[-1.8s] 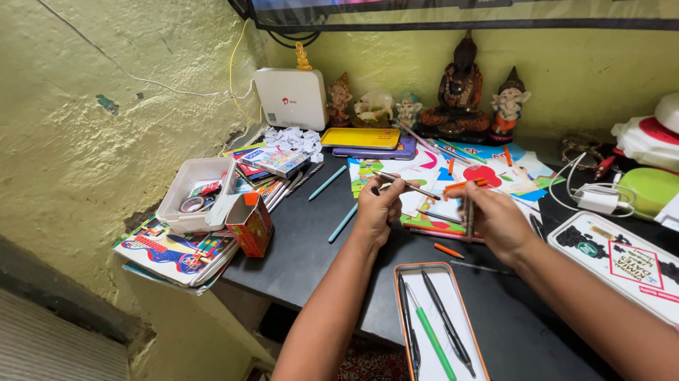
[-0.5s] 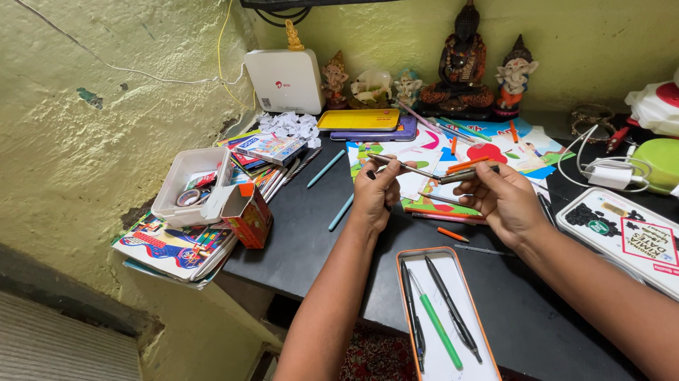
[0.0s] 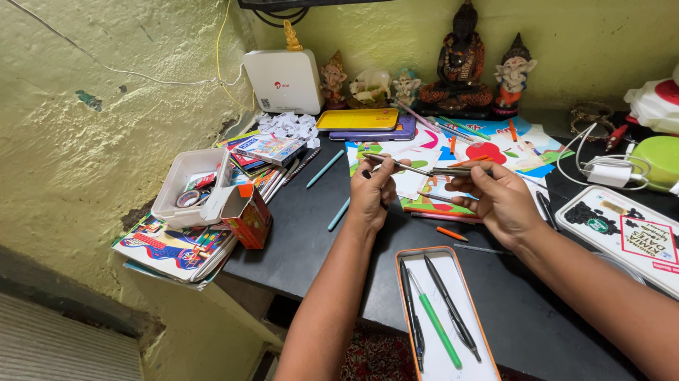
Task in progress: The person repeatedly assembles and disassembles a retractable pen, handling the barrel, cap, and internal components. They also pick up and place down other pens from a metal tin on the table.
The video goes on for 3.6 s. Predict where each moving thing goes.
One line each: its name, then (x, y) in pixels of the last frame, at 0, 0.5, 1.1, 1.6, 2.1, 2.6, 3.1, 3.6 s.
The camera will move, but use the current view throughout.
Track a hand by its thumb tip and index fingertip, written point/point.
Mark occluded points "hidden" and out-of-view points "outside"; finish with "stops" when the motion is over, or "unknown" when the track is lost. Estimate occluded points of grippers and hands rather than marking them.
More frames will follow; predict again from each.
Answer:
pen tip section with refill: (392, 163) (388, 167) (408, 172) (406, 170) (407, 174) (407, 175) (403, 177) (401, 176)
dark metallic pen barrel with clip: (459, 171) (463, 175) (452, 179) (449, 183) (441, 185) (443, 186) (448, 184) (450, 184)
left hand: (389, 158)/(387, 159) (387, 154)/(390, 164) (421, 175)/(412, 184) (419, 175)/(414, 186) (420, 181)/(411, 193) (419, 184)/(411, 194) (416, 180)/(413, 187) (414, 175)/(421, 181)
right hand: (477, 168)/(466, 168) (471, 174)/(469, 169) (454, 188)/(449, 174) (450, 192)/(446, 175) (449, 197)/(443, 181) (449, 197)/(444, 181) (448, 195)/(447, 178) (451, 191)/(448, 180)

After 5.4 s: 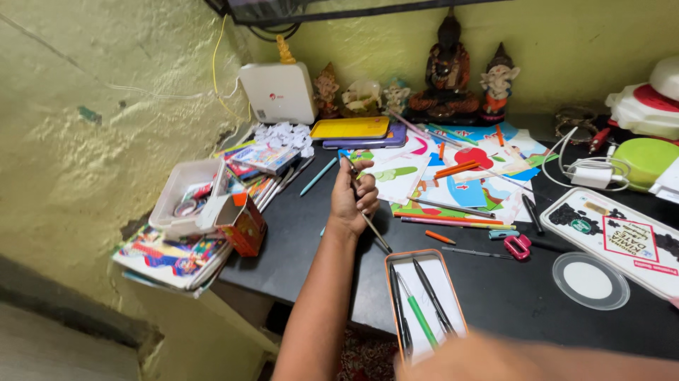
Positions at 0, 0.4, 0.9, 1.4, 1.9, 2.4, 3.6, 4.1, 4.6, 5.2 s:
pen tip section with refill: (355, 182) (364, 174) (367, 174) (384, 174) (407, 184) (407, 183) (389, 177) (385, 183) (404, 180) (386, 176)
dark metallic pen barrel with clip: hidden (412, 237) (426, 217) (434, 214) (448, 203) (452, 203) (443, 208) stops
left hand: (343, 159)/(370, 165) (351, 158)/(379, 166) (355, 157)/(385, 162) (377, 163)/(406, 168) (418, 188)/(430, 190) (416, 185)/(431, 189) (381, 166)/(406, 176) (368, 163)/(398, 174) (408, 178)/(423, 191) (389, 171)/(400, 180)
right hand: (421, 359)/(412, 350) (393, 247)/(410, 240) (409, 222)/(412, 217) (416, 215)/(417, 206) (427, 206)/(428, 207) (430, 205)/(428, 210) (422, 208)/(421, 212) (419, 212)/(416, 215) (424, 207)/(421, 211) (422, 210)/(419, 199)

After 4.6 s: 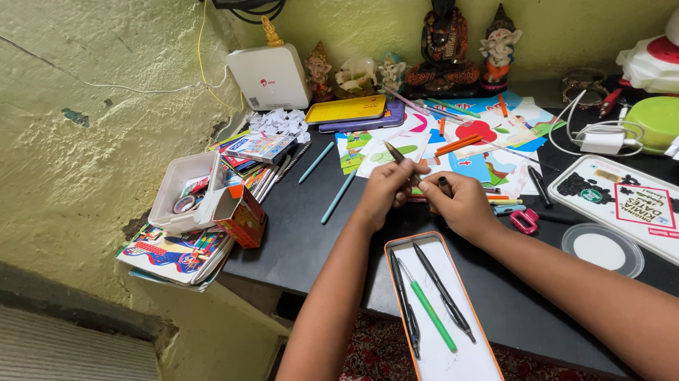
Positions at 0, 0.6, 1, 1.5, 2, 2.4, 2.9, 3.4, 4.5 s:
pen tip section with refill: (401, 160) (382, 157) (376, 156) (377, 157) (395, 161) (399, 163) (402, 163) (383, 164) (373, 161)
dark metallic pen barrel with clip: (446, 187) (443, 186) (449, 180) (432, 186) (431, 189) (433, 186) (431, 186) (421, 188) (415, 167)
left hand: (404, 158)/(422, 169) (385, 152)/(397, 161) (372, 148)/(388, 155) (377, 149)/(391, 158) (403, 161)/(413, 170) (411, 167)/(423, 158) (411, 167)/(426, 157) (360, 146)/(411, 155) (367, 149)/(377, 159)
right hand: (423, 187)/(421, 191) (422, 190)/(419, 179) (430, 175)/(422, 175) (423, 192)/(419, 162) (422, 193)/(417, 168) (425, 190)/(424, 172) (424, 191)/(422, 173) (425, 199)/(415, 167) (439, 176)/(427, 160)

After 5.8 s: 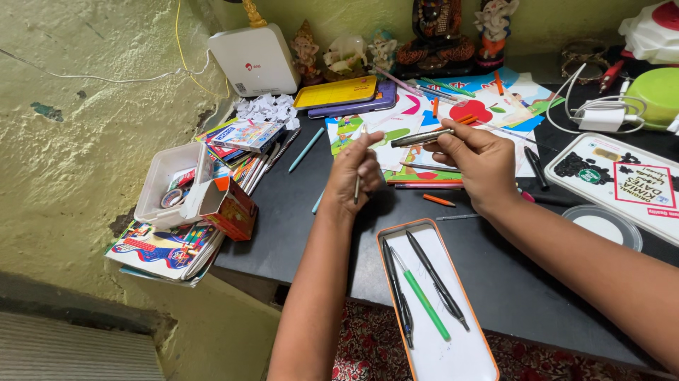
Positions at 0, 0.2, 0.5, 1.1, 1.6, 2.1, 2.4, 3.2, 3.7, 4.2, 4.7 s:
pen tip section with refill: (361, 161) (378, 160) (370, 155) stops
dark metallic pen barrel with clip: (420, 138) (416, 140) (411, 140) (409, 145) (409, 150) (406, 153) stops
left hand: (364, 138)/(376, 143) (390, 147)/(389, 156) (384, 143)/(384, 152) (381, 143)/(380, 153) (381, 143)/(379, 153) (377, 140)/(377, 154) (378, 142)/(378, 155) (382, 143)/(378, 154) (385, 144)/(390, 140) (382, 144)/(386, 147) (381, 142)/(380, 156)
right hand: (444, 137)/(440, 119) (442, 140)/(438, 122) (438, 145)/(433, 132) (436, 151)/(431, 141) (432, 156)/(438, 153) (429, 162)/(437, 160) (431, 161)/(438, 162) (427, 170)/(437, 170) stops

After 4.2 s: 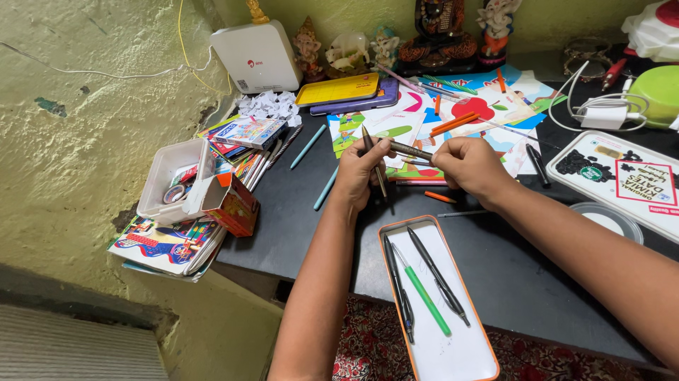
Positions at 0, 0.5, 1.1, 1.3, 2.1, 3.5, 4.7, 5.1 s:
pen tip section with refill: (373, 156) (372, 157) (370, 156) (371, 158) (368, 149) (364, 143) (390, 154) (384, 151)
dark metallic pen barrel with clip: (412, 151) (410, 153) (408, 152) (405, 153) (421, 180) (448, 161) (439, 141) (436, 132)
left hand: (385, 142)/(388, 145) (383, 140)/(382, 153) (379, 139)/(380, 149) (368, 134)/(385, 139) (341, 130)/(365, 132) (375, 142)/(379, 132) (398, 154)/(409, 138) (383, 148)/(400, 141)
right hand: (435, 159)/(436, 168) (434, 164)/(436, 171) (418, 165)/(417, 150) (423, 164)/(420, 153) (434, 149)/(426, 158) (452, 157)/(445, 97) (461, 125)/(458, 101) (458, 123)/(464, 102)

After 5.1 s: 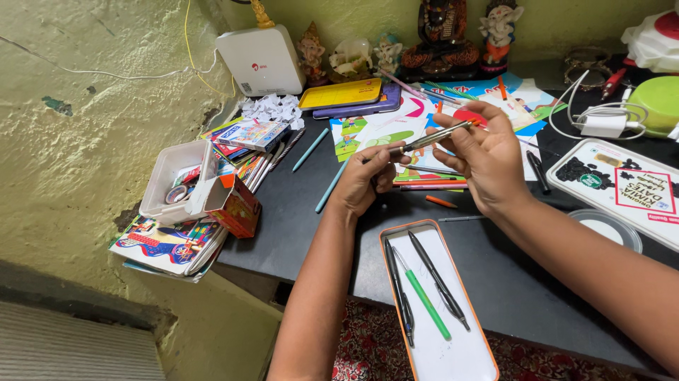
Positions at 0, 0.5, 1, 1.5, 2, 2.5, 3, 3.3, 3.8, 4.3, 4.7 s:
pen tip section with refill: (386, 155) (402, 160) (402, 159) (395, 154) stops
dark metallic pen barrel with clip: (438, 135) (449, 130) (451, 130) (453, 130) (452, 132) (447, 140) (474, 133) (481, 136) (489, 138) hidden hidden
left hand: (386, 151)/(402, 144) (401, 157)/(422, 160) (402, 156)/(423, 160) (397, 151)/(410, 143) (403, 160)/(408, 139) (401, 158)/(405, 140) (399, 156)/(405, 144) (400, 157)/(407, 145) (400, 155)/(408, 149) stops
right hand: (460, 128)/(467, 107) (461, 128)/(479, 111) (459, 130)/(481, 107) (463, 128)/(485, 113) (461, 127)/(475, 112) (458, 132)/(464, 113) (492, 98)/(466, 109) (494, 90)/(470, 106) (496, 94)/(485, 107) (497, 88)/(487, 110) (483, 94)/(477, 110)

